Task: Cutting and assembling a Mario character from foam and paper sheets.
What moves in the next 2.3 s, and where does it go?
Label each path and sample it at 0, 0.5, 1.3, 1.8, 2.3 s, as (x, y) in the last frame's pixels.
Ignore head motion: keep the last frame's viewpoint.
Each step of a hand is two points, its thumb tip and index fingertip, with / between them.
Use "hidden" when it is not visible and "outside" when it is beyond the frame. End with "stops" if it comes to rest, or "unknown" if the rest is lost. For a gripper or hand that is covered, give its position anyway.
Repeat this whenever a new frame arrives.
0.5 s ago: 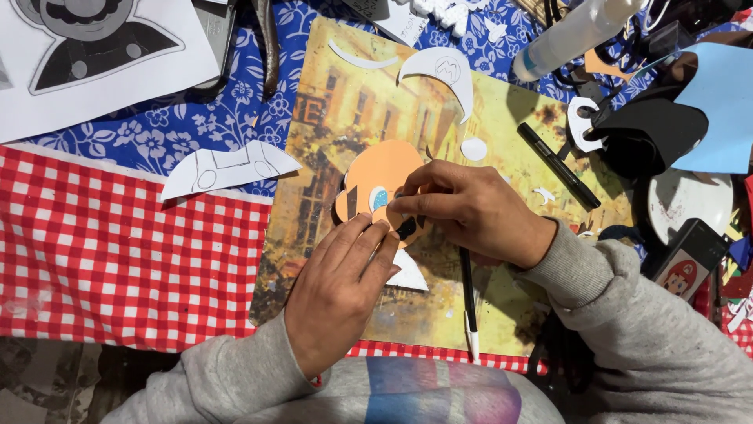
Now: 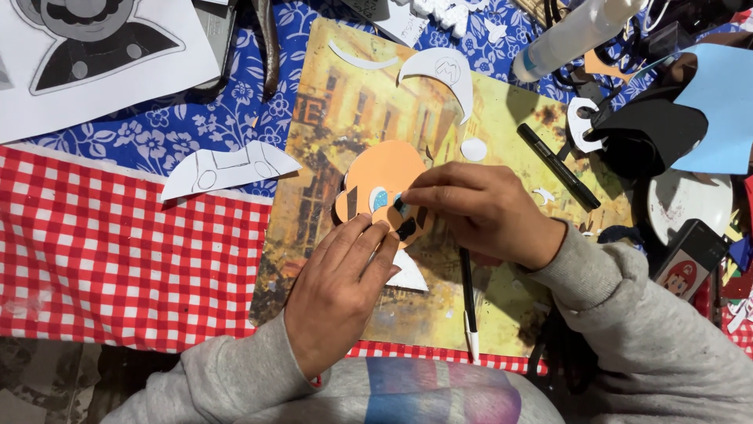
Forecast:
right hand: (445, 203)/(409, 195) (428, 220)/(390, 200) (443, 209)/(408, 195) (413, 214)/(403, 197) (426, 218)/(398, 197)

